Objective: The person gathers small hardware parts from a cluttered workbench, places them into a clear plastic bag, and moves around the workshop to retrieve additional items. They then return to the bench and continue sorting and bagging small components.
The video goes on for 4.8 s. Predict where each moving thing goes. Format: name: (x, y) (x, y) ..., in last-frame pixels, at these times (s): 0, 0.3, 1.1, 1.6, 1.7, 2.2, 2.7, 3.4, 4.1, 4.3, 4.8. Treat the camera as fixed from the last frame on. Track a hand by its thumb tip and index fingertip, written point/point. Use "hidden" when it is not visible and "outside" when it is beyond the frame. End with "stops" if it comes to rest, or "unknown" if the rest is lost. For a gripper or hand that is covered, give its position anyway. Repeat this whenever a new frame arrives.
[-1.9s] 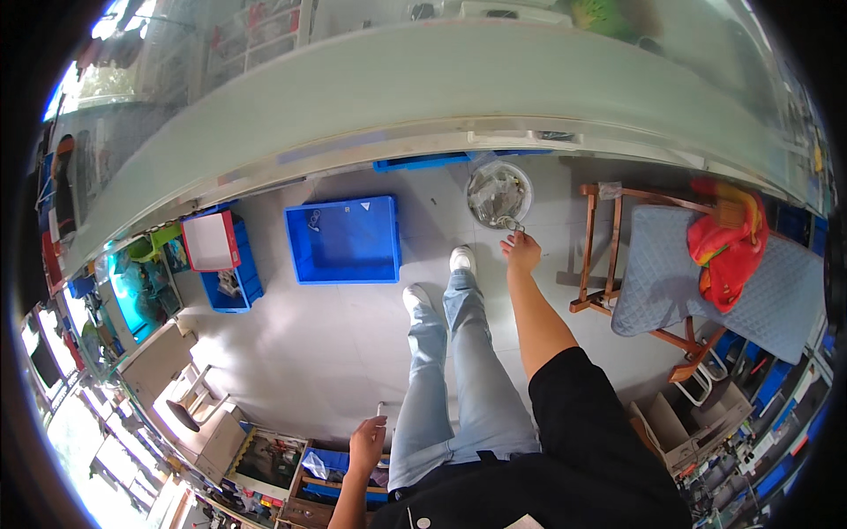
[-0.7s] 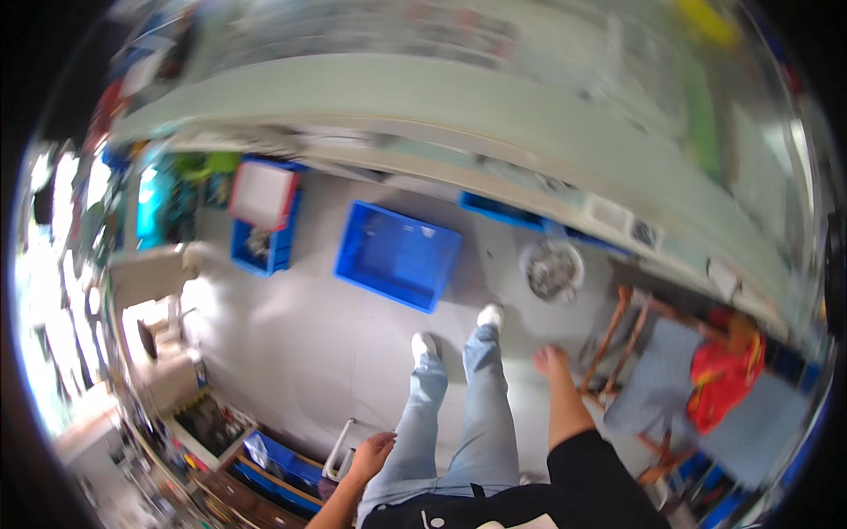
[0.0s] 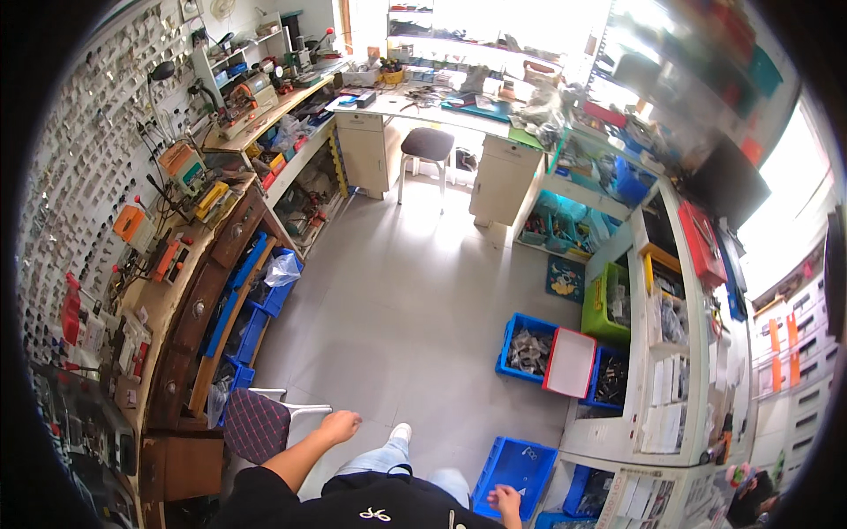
bunch of clear zip bags: hidden hidden (483, 102) (483, 102) (483, 104) (498, 107) (505, 111) (444, 81) (469, 90) (462, 89) (455, 88)
small clear zip bag: hidden hidden hidden (398, 103) (398, 103) (398, 103) (401, 108) (436, 84) hidden hidden hidden
clear zip bag with small metal parts: hidden hidden hidden hidden hidden hidden hidden hidden (424, 99) (428, 84) (439, 78)
left hand: (356, 426)/(358, 422) (400, 389)/(403, 386) (362, 228)/(360, 232) (386, 118)/(383, 117) (386, 121)/(382, 119) (386, 116)/(382, 117) (395, 113)/(392, 112) (437, 87)/(436, 91) (420, 96)/(417, 95) (421, 81)/(425, 83) (435, 75)/(440, 78)
right hand: (498, 489)/(494, 488) (510, 455)/(507, 455) (509, 172)/(509, 172) (484, 111)/(489, 110) (483, 112)/(490, 110) (500, 111)/(504, 111) (508, 113)/(516, 109) (441, 82)/(443, 89) (469, 91)/(473, 96) (462, 91)/(465, 95) (453, 89)/(454, 94)

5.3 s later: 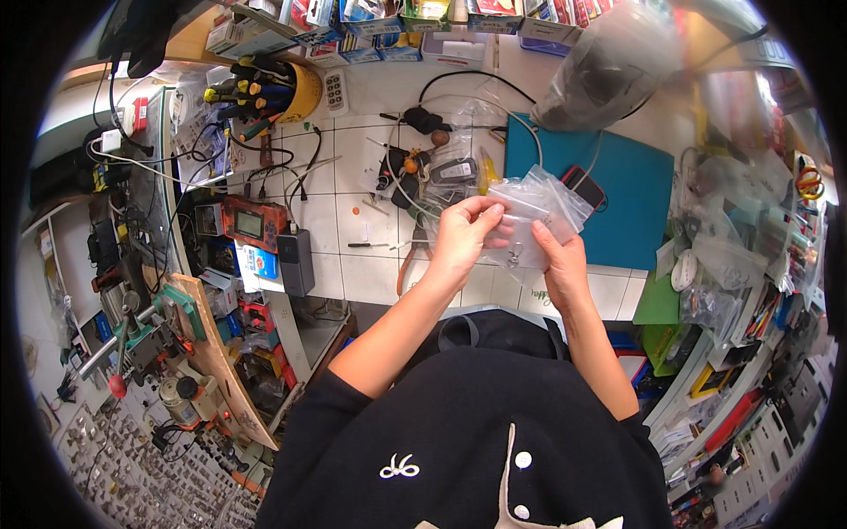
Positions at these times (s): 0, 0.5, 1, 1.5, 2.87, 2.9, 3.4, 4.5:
bunch of clear zip bags: (549, 212) (564, 213) (569, 215) (615, 238) (631, 231) stops
clear zip bag with small metal parts: (516, 231) (539, 230) (539, 231) (543, 239) (604, 256) (602, 251) (589, 229) (619, 292)
left hand: (502, 205)/(508, 208) (474, 125)/(472, 115) (506, 198)/(512, 190) (514, 229)/(513, 220) (602, 251)/(595, 243) (598, 243)/(589, 235) (578, 212)/(576, 202) (621, 300)/(613, 294)
right hand: (539, 222)/(534, 206) (571, 218)/(570, 205) (569, 217)/(564, 205) (628, 234)/(623, 223) (629, 265)/(616, 258) (629, 261)/(618, 253) (605, 247)/(612, 238) (618, 310)/(625, 302)

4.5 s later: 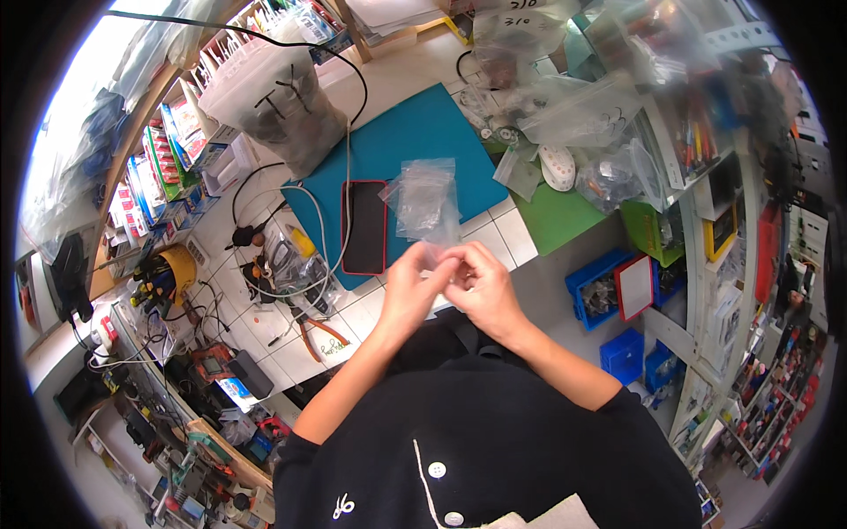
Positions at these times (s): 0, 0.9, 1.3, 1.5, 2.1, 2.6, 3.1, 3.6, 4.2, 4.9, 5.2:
bunch of clear zip bags: (425, 197) (425, 197) (425, 197) (425, 197) (425, 197) (432, 195) (424, 189) (435, 319) (388, 427) (457, 512) (471, 525)
clear zip bag with small metal parts: (441, 258) (432, 291) (447, 270) (429, 255) (425, 221) hidden hidden hidden hidden hidden hidden
left hand: (450, 262)/(446, 261) (420, 298)/(413, 300) (407, 265)/(426, 257) (398, 242)/(423, 235) (398, 232)/(412, 228) (427, 215)/(417, 207) (420, 207)/(411, 206) (416, 344)/(411, 324) (483, 484)/(480, 481) (567, 526)/(562, 525) (577, 523)/(574, 522)
right hand: (448, 276)/(450, 263) (453, 300)/(460, 302) (480, 241)/(468, 227) (474, 257)/(458, 240) (454, 222)/(452, 220) (441, 201)/(455, 197) (420, 207)/(430, 181) (449, 330)/(431, 309) (399, 439)/(388, 433) (468, 520)/(460, 518) outside

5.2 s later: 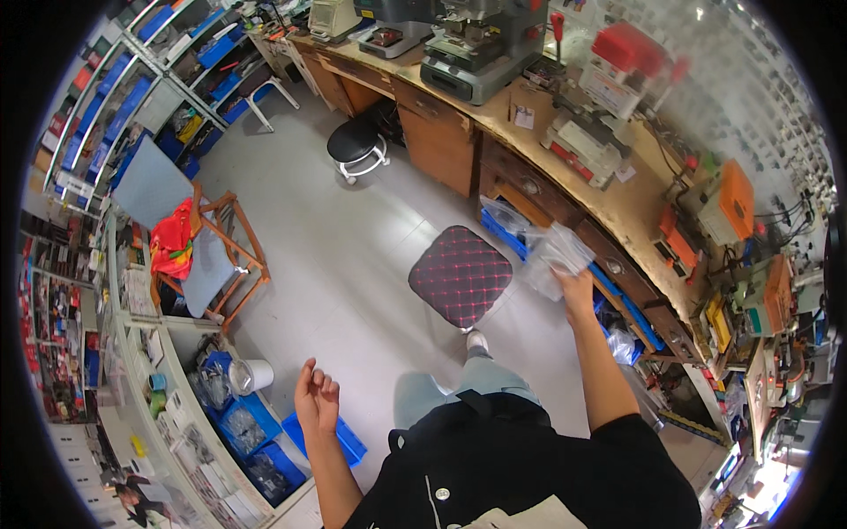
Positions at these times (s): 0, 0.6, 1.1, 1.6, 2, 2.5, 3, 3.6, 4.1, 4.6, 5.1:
bunch of clear zip bags: (555, 259) (415, 163) (427, 147) (375, 183) (424, 141) (409, 136) (417, 130) hidden hidden hidden hidden
light wooden drawer with bar handle: (430, 108) (430, 108) (434, 119) (401, 152) (394, 140) (394, 140) (415, 126) hidden hidden hidden hidden
dark wooden drawer: (613, 264) (613, 264) hidden hidden hidden hidden hidden hidden (607, 274) (605, 282) (609, 265)
left hand: (307, 368)/(313, 360) (253, 222)/(263, 216) (242, 191)/(249, 192) (280, 126)/(287, 128) (293, 101)/(299, 104) (368, 153)/(370, 157) (402, 137)/(401, 138) (402, 128)/(406, 132) (565, 214)/(573, 223) (561, 232)/(564, 238) (492, 208)/(499, 210)
right hand: (554, 272)/(555, 262) (418, 163)/(416, 152) (428, 137)/(430, 135) (381, 167)/(381, 165) (428, 119)/(444, 118) (406, 130)/(413, 121) (469, 253)/(475, 254) (597, 287)/(593, 288) (610, 287)/(603, 282) (583, 288)/(580, 290) (603, 248)/(598, 252)

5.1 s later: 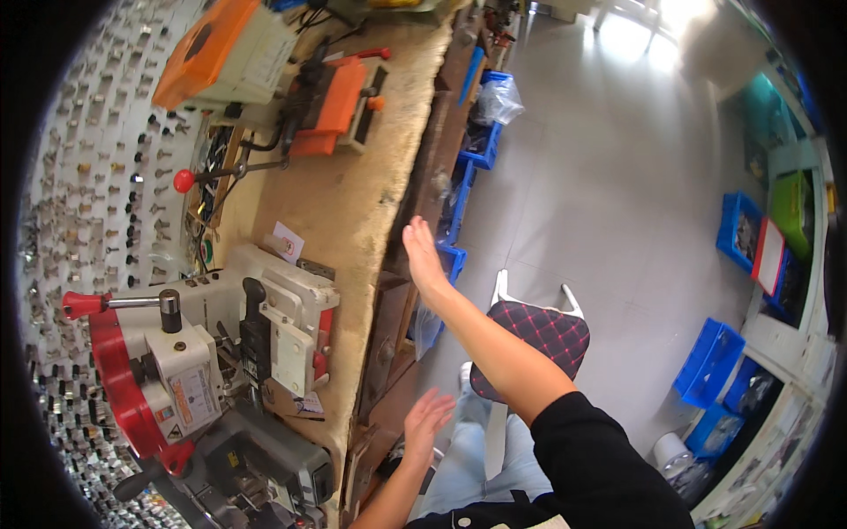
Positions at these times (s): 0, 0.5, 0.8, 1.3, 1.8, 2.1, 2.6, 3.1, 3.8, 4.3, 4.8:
left hand: (442, 408)/(437, 387) (521, 434)/(529, 416) (538, 450)/(545, 440) (631, 380)/(626, 372) (630, 217)/(620, 223) (675, 54)/(670, 55) outside outside outside unknown
right hand: (411, 226)/(416, 219) (661, 481)/(659, 482) (640, 508)/(638, 505) (764, 405)/(762, 404) (785, 283)/(780, 282) (785, 243)/(784, 247) unknown

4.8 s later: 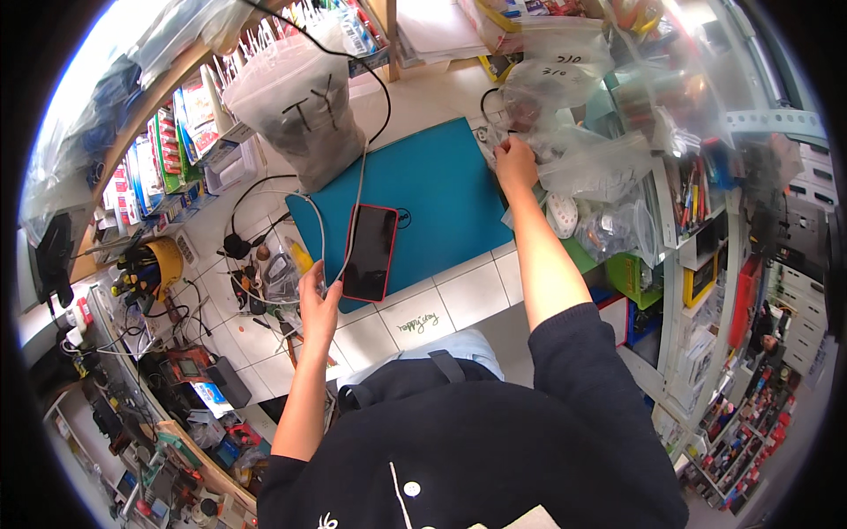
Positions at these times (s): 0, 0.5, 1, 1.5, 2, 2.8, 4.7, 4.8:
small clear bag of round parts: (498, 143) (434, 228) (430, 218) (426, 229) (422, 222) (422, 222) hidden hidden
small clear bag of round parts: hidden (518, 172) (508, 166) (500, 162) (504, 137) (434, 210) (414, 174) (411, 174)
small clear bag with a button part: hidden (492, 136) (492, 136) (492, 136) (492, 136) (492, 136) (446, 171) (442, 175)
small flat clear zip bag: hidden (522, 215) (522, 215) (522, 215) (522, 215) (522, 215) (532, 213) (497, 213)
left hand: (335, 283)/(319, 262) (437, 220)/(436, 214) (418, 207)/(427, 192) (429, 223)/(424, 203) (453, 138)/(432, 125) (406, 216)/(404, 196) (425, 213)/(431, 203) (428, 207)/(432, 197)
right hand: (497, 147)/(506, 145) (452, 260)/(454, 253) (487, 159)/(495, 160) (491, 160)/(497, 154) (513, 135)/(515, 140) (476, 159)/(481, 155) (527, 225)/(525, 213) (498, 225)/(491, 216)

